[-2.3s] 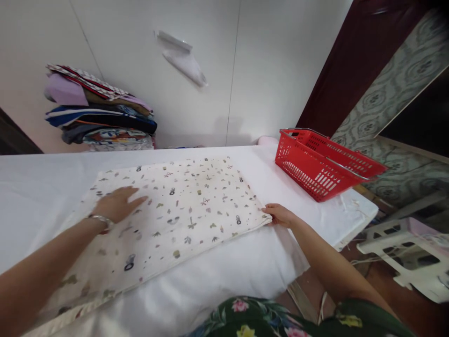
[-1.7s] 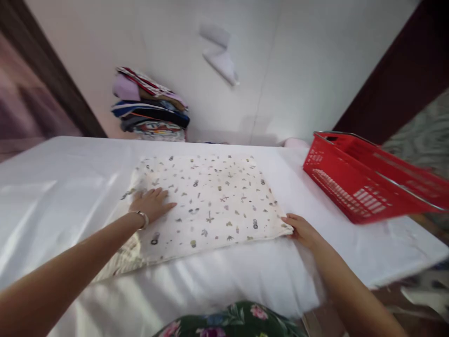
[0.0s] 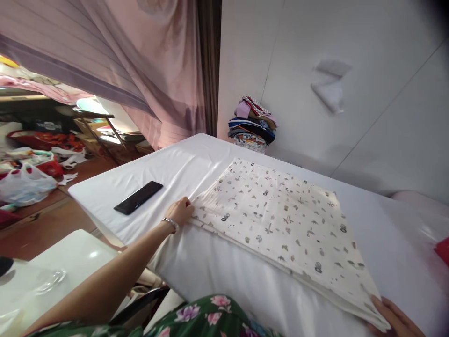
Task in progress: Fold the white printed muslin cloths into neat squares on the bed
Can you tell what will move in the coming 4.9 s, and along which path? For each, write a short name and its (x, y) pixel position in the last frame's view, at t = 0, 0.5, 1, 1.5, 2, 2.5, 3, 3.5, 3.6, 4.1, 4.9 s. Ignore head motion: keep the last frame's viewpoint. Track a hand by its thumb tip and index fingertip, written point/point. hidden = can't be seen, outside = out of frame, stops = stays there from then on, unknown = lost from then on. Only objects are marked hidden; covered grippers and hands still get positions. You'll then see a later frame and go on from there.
white printed muslin cloth: (281, 220) (281, 220) (269, 209) (258, 200) (259, 202) (257, 207) (246, 200) (238, 214) (227, 206) (226, 203) (225, 198)
left hand: (193, 205)/(192, 205) (198, 202)/(193, 209) (215, 203)/(216, 198) (353, 301)/(347, 271) (353, 276)/(353, 274) (345, 272)/(349, 272) (272, 225)/(278, 226) unknown

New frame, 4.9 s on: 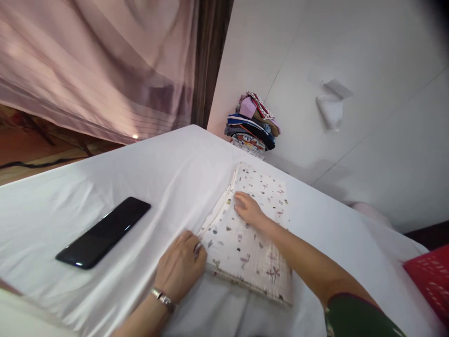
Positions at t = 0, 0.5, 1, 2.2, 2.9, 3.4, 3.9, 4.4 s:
white printed muslin cloth: (249, 229) (259, 218) (256, 221) (260, 225) (260, 225) (260, 225) (260, 225) (266, 227)
left hand: (200, 246)/(199, 255) (211, 229)/(204, 239) (208, 229)/(205, 222) (240, 214)/(232, 197) (239, 214)/(234, 198) (240, 212)/(234, 197) (207, 238)/(216, 231) (190, 255)/(215, 241)
right hand: (236, 207)/(232, 197) (224, 256)/(222, 230) (282, 235)/(285, 217) (263, 211)/(268, 202) (272, 193)/(276, 190) (278, 315)/(273, 272) (298, 307)/(284, 277) (294, 286)/(276, 268)

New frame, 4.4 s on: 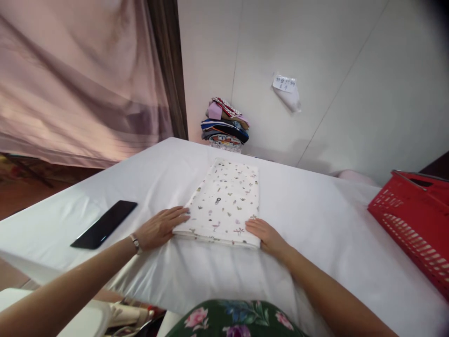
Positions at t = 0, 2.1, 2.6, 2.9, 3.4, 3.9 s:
white printed muslin cloth: (227, 198) (274, 209) (283, 210) stops
left hand: (168, 231)/(189, 218) (228, 185)/(225, 190) (224, 195)/(225, 192) (226, 198)/(226, 191) (222, 194)/(225, 193) (219, 195)/(222, 194)
right hand: (254, 236)/(243, 228) (306, 213)/(304, 206) (252, 213)/(249, 209) (235, 203)/(236, 200) (238, 201)/(236, 200) (233, 206)/(232, 205)

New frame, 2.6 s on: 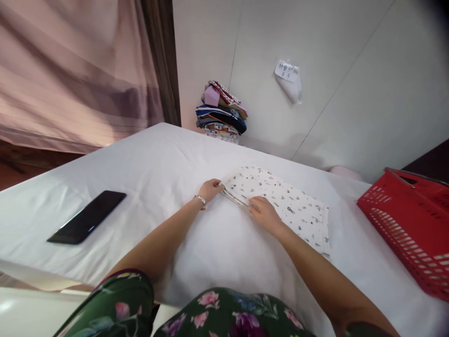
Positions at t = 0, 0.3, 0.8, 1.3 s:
right hand: (251, 207)/(248, 203) (234, 196)/(235, 194) (237, 194)/(234, 194) (231, 199)/(231, 198)

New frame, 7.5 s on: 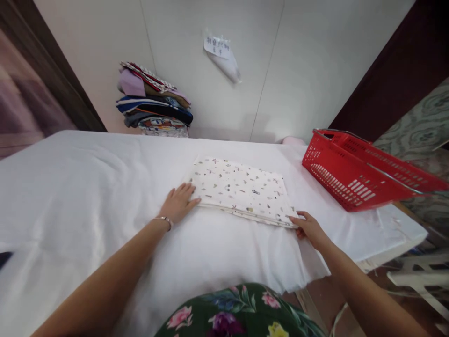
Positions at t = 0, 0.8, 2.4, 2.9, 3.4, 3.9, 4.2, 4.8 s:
white printed muslin cloth: (241, 189) (239, 194) (223, 183) (228, 181) stops
left hand: (198, 200)/(196, 187) (209, 171)/(205, 164) (194, 158)/(182, 154) (205, 180)/(201, 172) (209, 204)/(211, 197) (210, 199)/(212, 199) (209, 198)/(211, 199) (211, 206)/(212, 198)
right hand: (289, 218)/(294, 215) (265, 197)/(265, 183) (264, 162)/(266, 158) (254, 177)/(255, 171) (256, 202)/(251, 198) (256, 205)/(252, 199) (258, 200)/(253, 199) (258, 209)/(253, 204)

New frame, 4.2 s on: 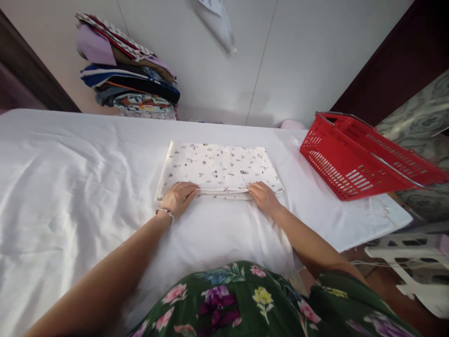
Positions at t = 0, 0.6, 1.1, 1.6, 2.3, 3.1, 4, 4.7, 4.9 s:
white printed muslin cloth: (219, 170) (219, 171) (219, 171) (219, 170) (214, 171) (213, 171) (224, 171) (233, 176) (235, 180)
left hand: (197, 191)/(199, 191) (200, 199)/(201, 190) (201, 197)/(203, 189) (229, 193)/(228, 190) (229, 192)/(226, 190) (232, 193)/(229, 192) (221, 196)/(228, 193) (198, 199)/(204, 197) (199, 204)/(205, 201)
right hand: (251, 192)/(245, 190) (250, 201)/(245, 196) (253, 193)/(248, 194) (252, 194)/(249, 193) (277, 193)/(273, 187) (280, 186)/(277, 186) (281, 193)/(274, 187) (287, 196)/(282, 191) (288, 198)/(282, 193)

